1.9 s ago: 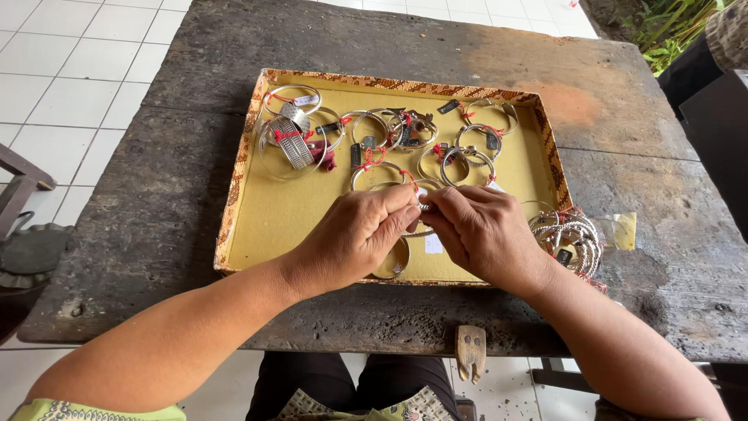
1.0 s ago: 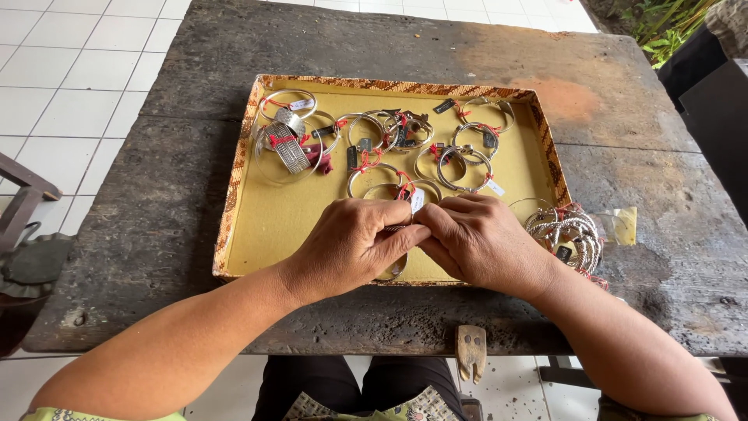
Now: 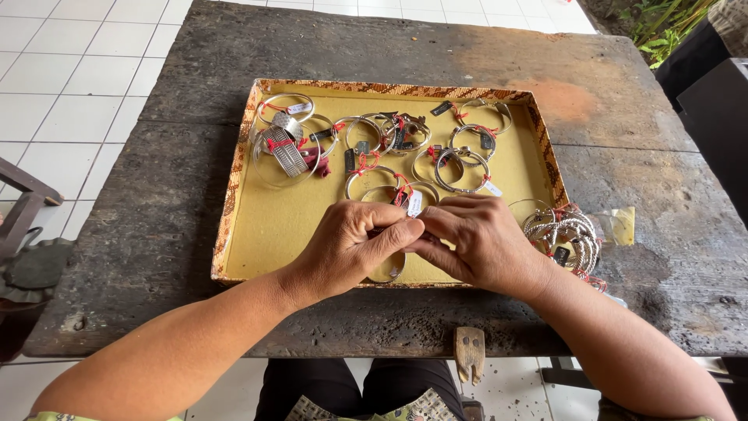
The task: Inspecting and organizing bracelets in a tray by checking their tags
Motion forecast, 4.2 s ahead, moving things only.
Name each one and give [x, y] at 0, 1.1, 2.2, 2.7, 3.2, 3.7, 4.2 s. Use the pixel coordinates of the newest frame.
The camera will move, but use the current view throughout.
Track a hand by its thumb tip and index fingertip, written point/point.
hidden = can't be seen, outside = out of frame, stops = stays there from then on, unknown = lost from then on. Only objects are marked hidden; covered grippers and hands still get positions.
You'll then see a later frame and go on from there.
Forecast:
twisted silver bracelet with tags: [416, 218] [417, 226] [413, 224] [408, 233] [407, 235] [399, 242] [414, 219]
maroon polishing cloth: hidden [408, 201] [400, 202] [401, 213] [404, 208] [400, 216] [406, 199]
left hand: [415, 218]/[391, 251] [393, 192]/[403, 194] [395, 201]/[406, 209] [398, 207]/[401, 216] [413, 211]/[416, 199] [402, 210]/[409, 233] [405, 195]/[408, 197]
right hand: [405, 240]/[428, 240] [410, 228]/[414, 218] [413, 226]/[418, 255] [416, 225]/[424, 244] [416, 217]/[425, 239] [417, 232]/[414, 235] [423, 203]/[425, 226]

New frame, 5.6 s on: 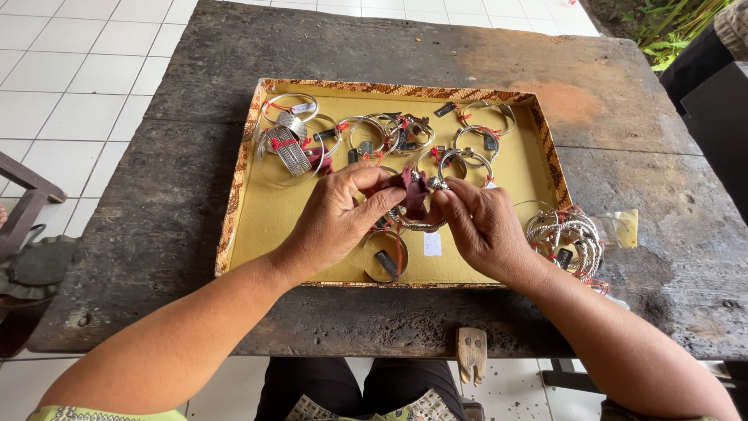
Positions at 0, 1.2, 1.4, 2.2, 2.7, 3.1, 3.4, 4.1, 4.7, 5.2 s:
twisted silver bracelet with tags: [421, 207] [422, 200] [426, 188] [433, 169] [433, 179] [420, 178] [424, 202] [426, 194] [412, 212] [424, 197]
maroon polishing cloth: [410, 193] [413, 200] [415, 182] [399, 165] [416, 201] [399, 186] [411, 212] [413, 190] [403, 207] [411, 195]
left hand: [405, 189]/[405, 193] [397, 184]/[403, 198] [398, 183]/[404, 194] [380, 167]/[393, 179] [420, 198]/[426, 200] [392, 178]/[404, 184] [420, 195]/[429, 202] [408, 184]/[415, 190] [397, 179]/[415, 206] [412, 185]/[418, 192]
right hand: [442, 192]/[441, 221] [428, 198]/[422, 231] [438, 188]/[427, 220] [445, 179]/[429, 214] [424, 206]/[415, 239] [443, 185]/[423, 191] [428, 190]/[423, 179] [441, 184]/[439, 172] [427, 205]/[417, 197] [435, 191]/[429, 182]

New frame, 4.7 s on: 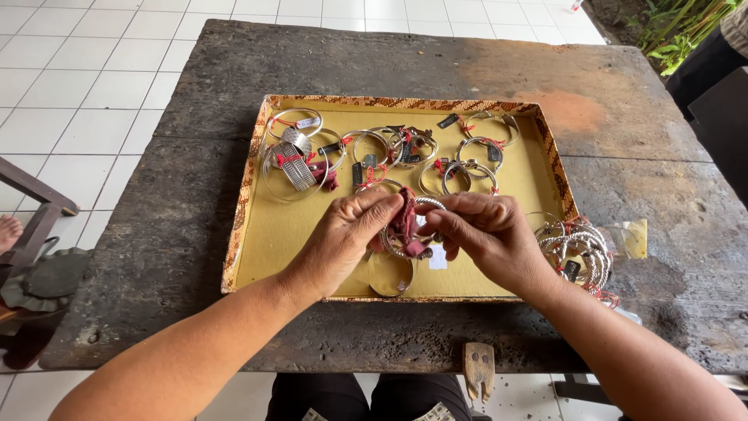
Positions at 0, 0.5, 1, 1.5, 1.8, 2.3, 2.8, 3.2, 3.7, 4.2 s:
twisted silver bracelet with tags: [416, 227] [428, 212] [422, 212] [417, 212] [425, 201] [428, 199] [424, 210] [422, 213] [419, 223] [422, 222]
maroon polishing cloth: [407, 222] [414, 211] [405, 207] [399, 206] [401, 203] [401, 209] [398, 200] [408, 217] [411, 238] [408, 234]
left hand: [400, 195]/[418, 221] [414, 201]/[422, 207] [409, 192]/[417, 204] [394, 191]/[403, 209] [403, 194]/[409, 206] [414, 202]/[413, 207] [406, 191]/[414, 204] [413, 205]/[418, 225] [417, 222]/[416, 246] [425, 232]/[435, 240]
right hand: [430, 220]/[421, 212] [438, 206]/[433, 196] [439, 205]/[430, 200] [426, 211]/[417, 211] [440, 199]/[431, 196] [443, 200]/[432, 197] [439, 213]/[430, 205] [438, 215]/[432, 199] [437, 220]/[417, 211] [435, 227]/[414, 218]

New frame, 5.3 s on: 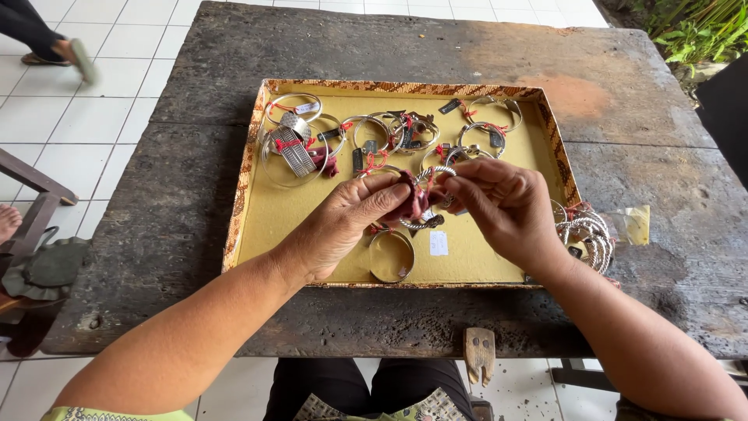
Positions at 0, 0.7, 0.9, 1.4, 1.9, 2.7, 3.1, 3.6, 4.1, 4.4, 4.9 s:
twisted silver bracelet with tags: [428, 196] [430, 183] [419, 201] [420, 194] [429, 204] [431, 190] [430, 193] [432, 202] [424, 214] [427, 216] [433, 196]
maroon polishing cloth: [404, 201] [398, 195] [404, 204] [394, 191] [408, 222] [409, 203] [405, 205] [410, 223] [411, 246] [413, 250] [411, 221]
left hand: [404, 187]/[419, 196] [400, 176]/[413, 185] [398, 180]/[411, 198] [387, 172]/[404, 188] [409, 202]/[416, 238] [401, 182]/[426, 204] [398, 182]/[420, 200] [405, 202]/[427, 224] [428, 225]/[424, 253] [431, 225]/[423, 252] [398, 191]/[414, 218]
right hand: [451, 186]/[446, 183] [447, 187]/[436, 190] [431, 205]/[425, 203] [433, 207]/[422, 204] [453, 198]/[435, 184] [440, 193]/[424, 187] [448, 196]/[440, 180] [457, 195]/[441, 182] [455, 214]/[422, 201] [460, 225]/[426, 204] [448, 200]/[435, 185]

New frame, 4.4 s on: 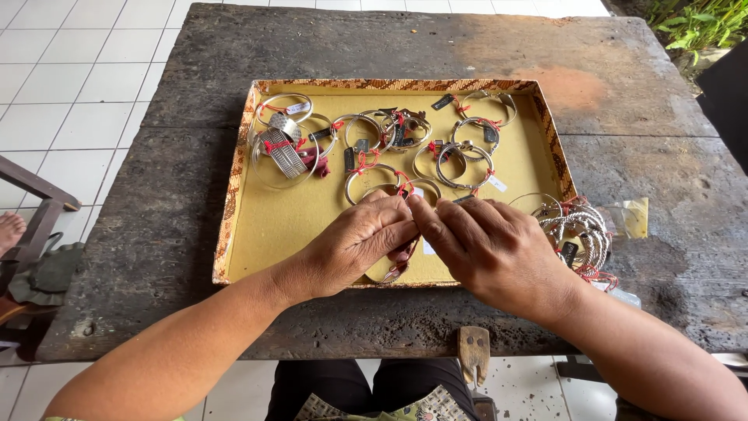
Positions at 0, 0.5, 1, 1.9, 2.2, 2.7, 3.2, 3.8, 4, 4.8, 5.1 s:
twisted silver bracelet with tags: [415, 214] [421, 194] [423, 196] [424, 211] [423, 203] [418, 221] [422, 189] [419, 206] [416, 212] [415, 190] [417, 206]
maroon polishing cloth: [402, 249] [399, 219] [399, 221] [403, 234] [398, 228] [397, 251] [402, 215] [397, 224] [397, 226] [391, 211] [392, 230]
left hand: [419, 223]/[413, 250] [385, 190]/[403, 216] [385, 195]/[414, 210] [398, 205]/[427, 226] [389, 200]/[411, 216] [407, 214]/[425, 235] [384, 188]/[421, 194] [388, 193]/[416, 209] [391, 194]/[414, 209] [381, 177]/[402, 201] [400, 197]/[411, 223]
right hand: [448, 222]/[413, 202] [438, 197]/[425, 182] [445, 193]/[433, 173] [428, 211]/[414, 198] [429, 201]/[418, 191] [429, 220]/[409, 210] [437, 190]/[425, 177] [441, 203]/[423, 185] [443, 203]/[418, 187] [425, 198]/[412, 197] [428, 207]/[419, 184]

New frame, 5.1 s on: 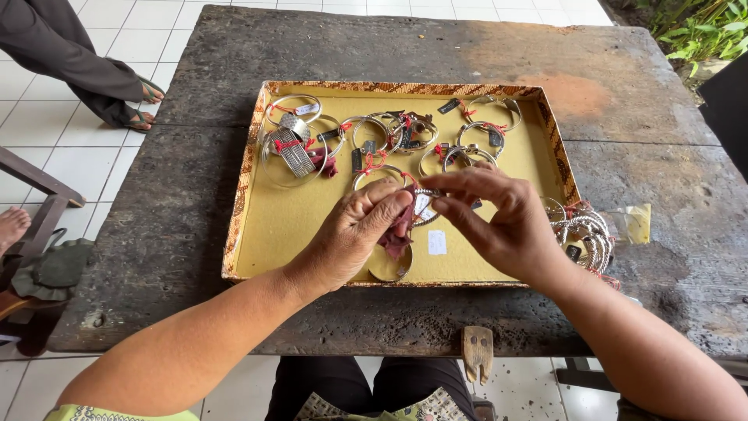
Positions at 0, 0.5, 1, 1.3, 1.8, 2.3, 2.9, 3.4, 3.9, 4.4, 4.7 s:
twisted silver bracelet with tags: [422, 205] [423, 201] [421, 190] [428, 190] [419, 201] [430, 190] [437, 176] [428, 180] [433, 185] [441, 178] [435, 183]
maroon polishing cloth: [397, 228] [402, 222] [400, 198] [401, 209] [392, 215] [397, 213] [378, 172] [393, 179] [392, 189] [403, 189] [401, 197]
left hand: [406, 195]/[416, 221] [405, 187]/[418, 209] [390, 166]/[406, 170] [410, 191]/[430, 200] [392, 187]/[407, 213] [408, 196]/[426, 193] [372, 156]/[389, 146] [386, 171]/[405, 165] [401, 178]/[401, 177] [399, 180]/[410, 168] [406, 186]/[414, 172]
right hand: [433, 206]/[424, 183] [435, 202]/[433, 194] [440, 188]/[436, 184] [436, 188]/[436, 189] [429, 213]/[430, 207] [442, 200]/[440, 195] [457, 181]/[456, 180] [446, 186]/[448, 185] [445, 186]/[449, 187] [450, 179]/[454, 182] [441, 196]/[447, 197]

